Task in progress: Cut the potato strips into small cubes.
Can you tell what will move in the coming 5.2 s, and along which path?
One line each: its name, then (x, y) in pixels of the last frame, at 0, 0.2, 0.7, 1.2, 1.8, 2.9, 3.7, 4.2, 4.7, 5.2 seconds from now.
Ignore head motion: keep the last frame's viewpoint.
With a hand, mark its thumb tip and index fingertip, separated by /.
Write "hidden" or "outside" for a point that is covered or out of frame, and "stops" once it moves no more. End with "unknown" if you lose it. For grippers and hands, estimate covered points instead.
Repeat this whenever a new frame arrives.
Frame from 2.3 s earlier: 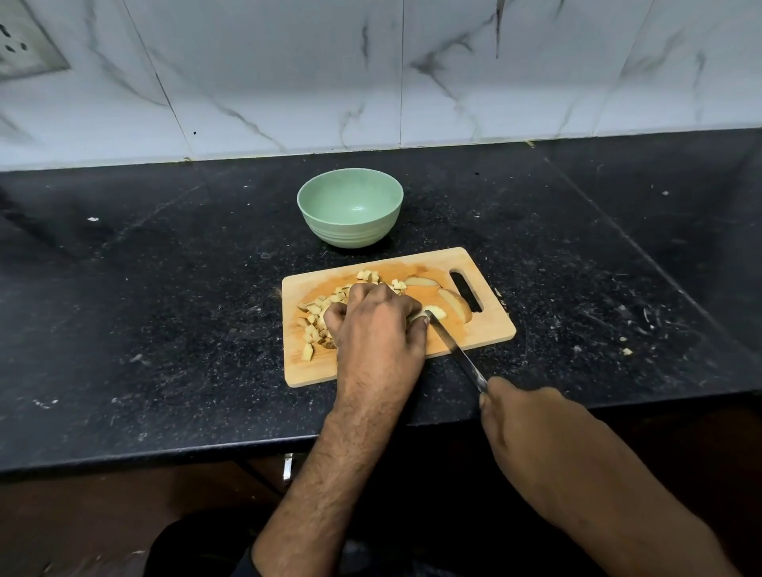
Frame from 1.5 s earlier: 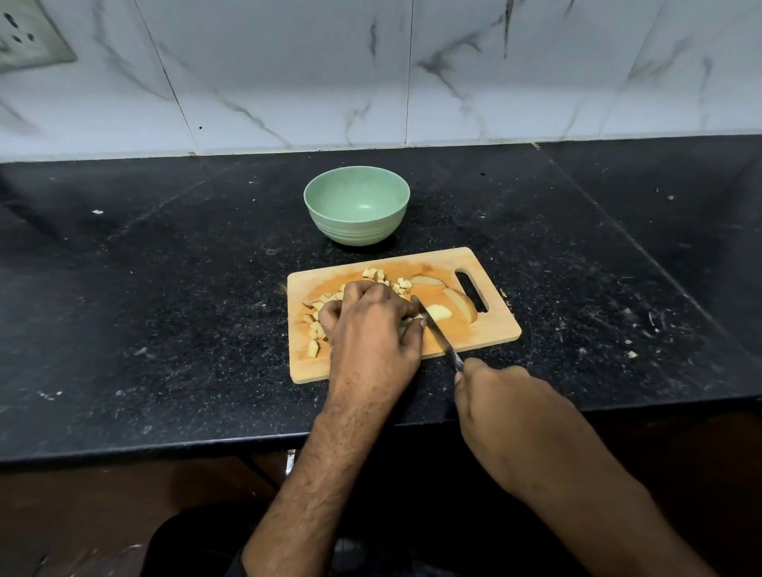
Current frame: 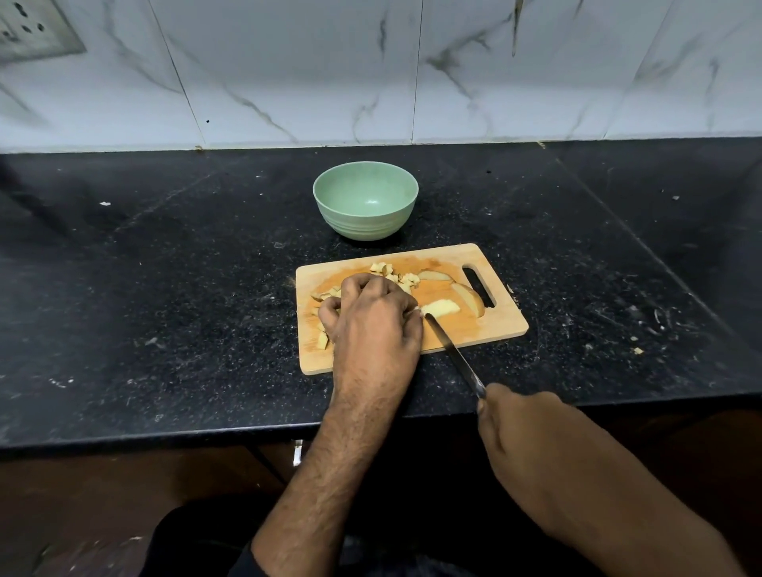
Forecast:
steel knife with black handle: (475, 382) (486, 382) (509, 362) (474, 363) (476, 344) (502, 358) (504, 360) (508, 368) (501, 366) (491, 367)
thin potato slice with skin: (436, 276) (436, 276) (436, 276) (436, 276) (436, 276) (442, 276) (446, 311) stops
pale potato strips: (437, 308) (440, 309) (447, 306) (430, 297) (410, 293) hidden hidden hidden hidden hidden
left hand: (416, 310)/(414, 305) (420, 302)/(416, 294) (441, 303)/(433, 293) (424, 305)/(426, 279) (392, 283)/(390, 270) (439, 260)/(439, 251) (450, 300)/(442, 296) (447, 312)/(453, 295) (451, 308)/(446, 296) (432, 314)/(439, 294)
right hand: (475, 386)/(484, 417) (488, 383)/(510, 423) (509, 363)/(521, 397) (465, 359)/(473, 396) (463, 341)/(486, 372) (492, 356)/(510, 389) (496, 359)/(519, 395) (500, 365)/(530, 403) (500, 366)/(505, 388) (491, 367)/(492, 382)

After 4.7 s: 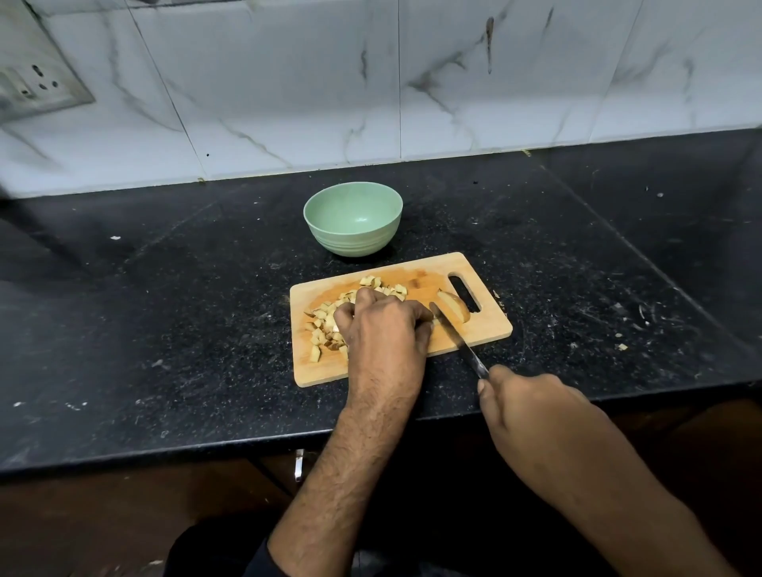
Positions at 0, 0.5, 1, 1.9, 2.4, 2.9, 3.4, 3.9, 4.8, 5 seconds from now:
steel knife with black handle: (480, 368) (473, 370) (465, 372) (471, 370) (467, 370) (471, 381) (483, 375) (469, 378) (492, 366) (494, 376)
left hand: (435, 316)/(430, 305) (418, 322)/(424, 303) (416, 321)/(419, 310) (414, 319)/(409, 316) (414, 317)/(407, 316) (422, 323)/(442, 318) (426, 325)/(431, 298) (408, 323)/(407, 291) (415, 315)/(411, 307) (433, 318)/(421, 300)
right hand: (478, 368)/(486, 389) (471, 369)/(476, 385) (468, 372)/(468, 384) (470, 367)/(487, 394) (467, 367)/(479, 392) (464, 372)/(480, 397) (478, 365)/(510, 402) (465, 372)/(488, 401) (493, 365)/(520, 404) (492, 372)/(521, 409)

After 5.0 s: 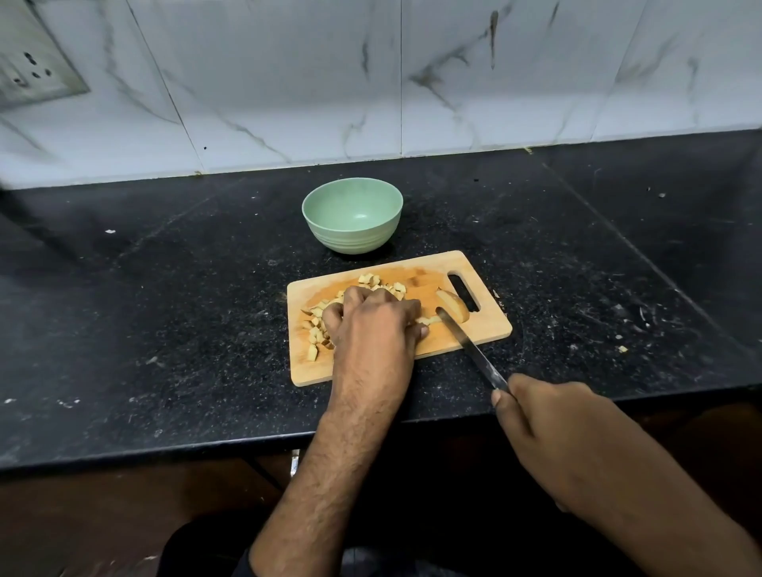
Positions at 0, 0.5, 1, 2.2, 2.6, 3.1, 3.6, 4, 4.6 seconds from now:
steel knife with black handle: (494, 377) (494, 380) (500, 371) (468, 375) (468, 362) (475, 363) (486, 381) (469, 374) (469, 379)
left hand: (433, 317)/(421, 299) (405, 299)/(410, 296) (408, 316)/(416, 304) (399, 316)/(396, 313) (409, 319)/(409, 280) (402, 308)/(405, 290) (437, 320)/(422, 308) (436, 328)/(421, 314) (426, 326)/(423, 319)
right hand: (493, 374)/(521, 412) (493, 373)/(517, 410) (497, 366)/(520, 402) (470, 368)/(477, 394) (467, 360)/(494, 397) (474, 362)/(502, 404) (484, 377)/(509, 419) (466, 369)/(490, 410) (461, 376)/(479, 408)

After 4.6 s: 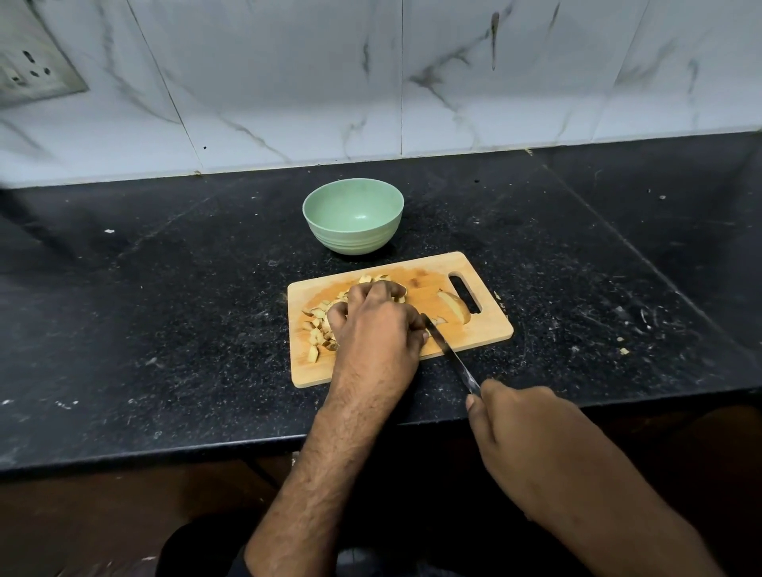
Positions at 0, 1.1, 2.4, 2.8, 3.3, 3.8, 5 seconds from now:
steel knife with black handle: (470, 382) (504, 377) (482, 344) (505, 339) (506, 335) (508, 334) (490, 356)
thick potato wedge with skin: (455, 306) (455, 306) (455, 306) (459, 305) (458, 308) (438, 323) (444, 319)
left hand: (427, 328)/(424, 321) (427, 320)/(427, 307) (440, 307)/(425, 290) (472, 309)/(454, 277) (473, 313)/(456, 283) (457, 321)/(452, 304) (455, 319)/(441, 291)
right hand: (463, 378)/(481, 411) (499, 377)/(527, 418) (469, 343)/(487, 369) (493, 338)/(507, 364) (497, 333)/(502, 358) (501, 332)/(507, 362) (485, 359)/(501, 388)

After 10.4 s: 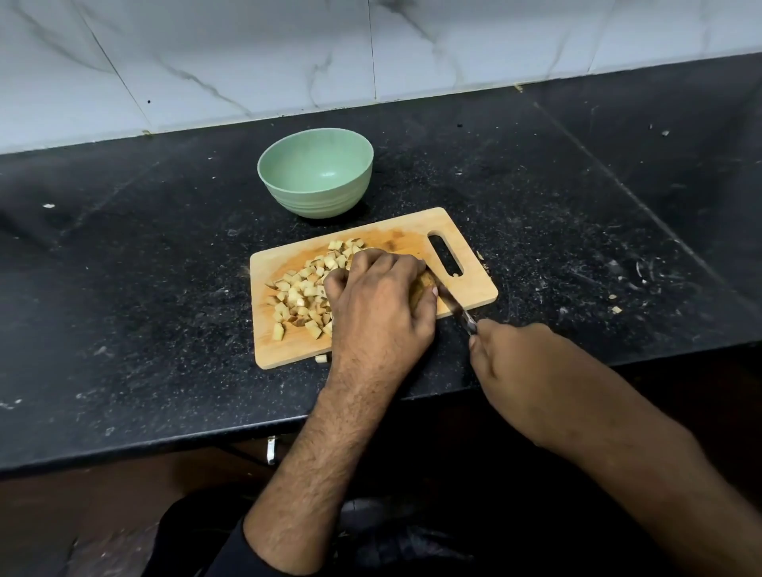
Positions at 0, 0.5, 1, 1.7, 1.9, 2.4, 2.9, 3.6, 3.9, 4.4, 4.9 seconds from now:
steel knife with black handle: (469, 322) (502, 357) (492, 349) (467, 338) (452, 325) (442, 316) (437, 310) (474, 343) (449, 328) (435, 318) (480, 363)
thick potato wedge with skin: (424, 282) (424, 283) (424, 283) (411, 286) stops
left hand: (431, 285)/(418, 265) (432, 284)/(418, 265) (430, 284)/(416, 247) (416, 290)/(404, 266) (415, 287)/(408, 273) (414, 286)/(410, 278) (411, 282)/(410, 274) (408, 287)/(405, 284) stops
right hand: (468, 328)/(479, 355) (504, 358)/(529, 399) (492, 351)/(523, 394) (462, 337)/(495, 377) (446, 323)/(474, 358) (444, 321)/(449, 329) (442, 319)/(442, 323) (469, 346)/(498, 387) (447, 331)/(460, 352) (448, 327)/(446, 324) (480, 366)/(501, 393)

